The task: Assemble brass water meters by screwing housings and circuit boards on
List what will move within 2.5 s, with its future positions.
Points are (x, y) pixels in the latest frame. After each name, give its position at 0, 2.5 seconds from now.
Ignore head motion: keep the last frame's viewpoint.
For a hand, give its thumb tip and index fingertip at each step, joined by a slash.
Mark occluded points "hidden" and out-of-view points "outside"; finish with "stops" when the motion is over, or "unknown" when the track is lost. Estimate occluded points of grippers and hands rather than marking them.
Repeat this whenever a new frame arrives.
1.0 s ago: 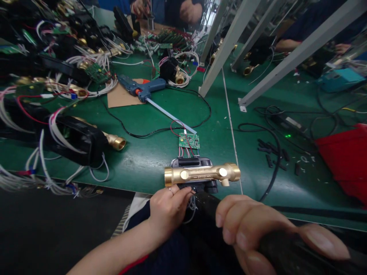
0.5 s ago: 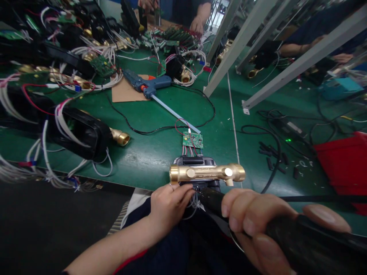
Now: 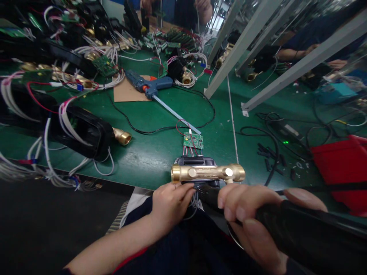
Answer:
brass water meter with black housing: (204, 174) (180, 149)
black electric screwdriver: (275, 219) (241, 139)
left hand: (191, 186)/(192, 185) (146, 147)/(160, 151)
right hand: (245, 220)/(289, 191) (195, 160)/(188, 146)

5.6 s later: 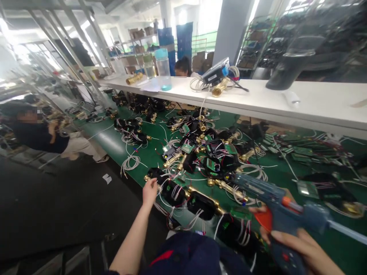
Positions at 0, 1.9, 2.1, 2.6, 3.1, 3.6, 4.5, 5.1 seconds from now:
blue hot glue gun: (281, 210) (171, 173) (168, 173) (165, 171) (165, 172) (166, 172) stops
green circuit board with display: (155, 183) (156, 162) stops
left hand: (158, 181)/(156, 179) (158, 154)/(159, 156) (153, 156)/(155, 158) stops
right hand: (270, 230)/(269, 235) (162, 184)/(168, 180) (160, 184)/(166, 180) (159, 181)/(163, 183) (159, 182)/(163, 185) (160, 182)/(164, 185) stops

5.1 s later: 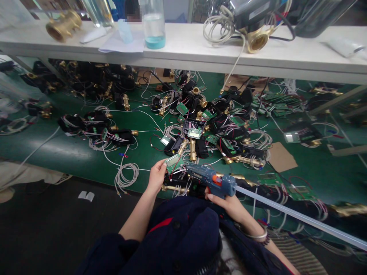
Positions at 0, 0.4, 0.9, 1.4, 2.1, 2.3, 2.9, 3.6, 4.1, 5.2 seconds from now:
blue hot glue gun: (213, 181) (213, 182) (225, 185) (231, 178) (277, 197) (267, 199) (249, 207) (247, 208) (247, 210) (251, 210)
green circuit board with display: (174, 163) (174, 164) (164, 160) hidden hidden hidden hidden hidden hidden hidden
left hand: (167, 163)/(169, 160) (167, 163)/(168, 160) (160, 156)/(161, 157) (281, 233)/(306, 232) (216, 168)/(212, 165) (210, 167)/(206, 164) (207, 167)/(204, 167) stops
right hand: (207, 194)/(206, 193) (208, 195)/(207, 193) (218, 197)/(213, 187) (233, 193)/(228, 190) (262, 203)/(255, 196) (262, 212)/(250, 202) (247, 219)/(241, 213) (246, 219)/(238, 205) (246, 225)/(239, 219) (248, 221)/(241, 208)

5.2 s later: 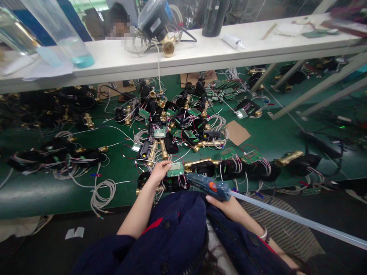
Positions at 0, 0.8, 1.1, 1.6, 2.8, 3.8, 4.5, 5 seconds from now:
blue hot glue gun: (211, 187) (295, 188) (294, 174) (284, 162) (259, 155) (245, 178) (261, 178) (259, 180)
green circuit board with display: hidden hidden hidden (202, 160) (209, 152) (199, 157) (197, 162) (191, 162)
left hand: (172, 163)/(172, 164) (205, 171)/(207, 172) (217, 189)/(214, 189) (201, 164)/(200, 166) (214, 149)/(206, 149) (196, 153)/(194, 153) (192, 163)/(203, 159) (189, 157)/(190, 161)
right hand: (207, 197)/(206, 188) (283, 191)/(272, 187) (286, 180)/(273, 178) (278, 169)/(266, 168) (256, 161)/(241, 158) (242, 187)/(236, 186) (255, 183)/(247, 183) (253, 187)/(245, 186)

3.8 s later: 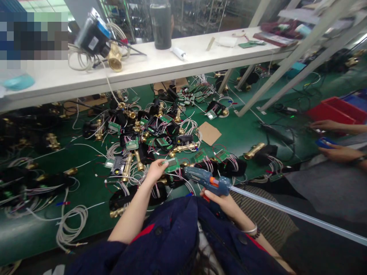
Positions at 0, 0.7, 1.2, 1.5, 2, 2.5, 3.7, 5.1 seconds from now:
blue hot glue gun: (209, 182) (223, 179) (221, 181) (213, 183) (210, 182) (205, 184) (204, 185) (207, 184)
green circuit board with display: (172, 166) (167, 173) (163, 173) (160, 170) (165, 172) (170, 172) stops
left hand: (168, 162)/(167, 162) (163, 174)/(173, 168) (161, 168)/(162, 171) (162, 172)/(158, 158) (165, 174)/(165, 170) (169, 170)/(168, 166) stops
right hand: (205, 192)/(203, 191) (216, 186)/(212, 186) (216, 190)/(211, 189) (211, 195)/(205, 193) (207, 194)/(203, 195) (200, 196)/(198, 191) (200, 197)/(198, 192) (202, 194)/(204, 199)

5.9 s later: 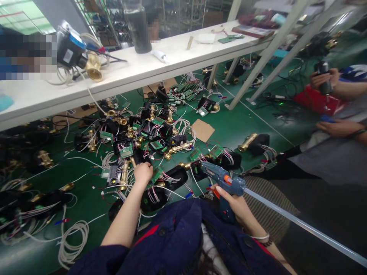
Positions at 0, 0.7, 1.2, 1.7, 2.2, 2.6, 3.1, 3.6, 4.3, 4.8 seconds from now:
blue hot glue gun: (224, 180) (242, 169) (236, 166) (237, 167) (236, 168) (239, 167) (239, 166) (240, 167) (274, 163) (259, 165)
green circuit board with display: (216, 151) (216, 151) (216, 151) (216, 151) (216, 151) (216, 151) (216, 151) (216, 151) (216, 150) (222, 146)
left hand: (156, 164)/(154, 164) (195, 149)/(192, 150) (196, 150)/(194, 153) (197, 150)/(195, 154) (197, 151)/(195, 154) (197, 151)/(194, 154) (197, 151)/(194, 154) (196, 151)/(194, 154) (216, 149)/(212, 147) (221, 144)/(216, 146)
right hand: (217, 187)/(215, 185) (238, 176)/(231, 179) (234, 172)/(231, 181) (234, 173)/(232, 183) (234, 174)/(230, 182) (236, 173)/(230, 180) (235, 172)/(232, 181) (237, 171)/(233, 180) (269, 166)/(258, 169) (256, 169)/(248, 176)

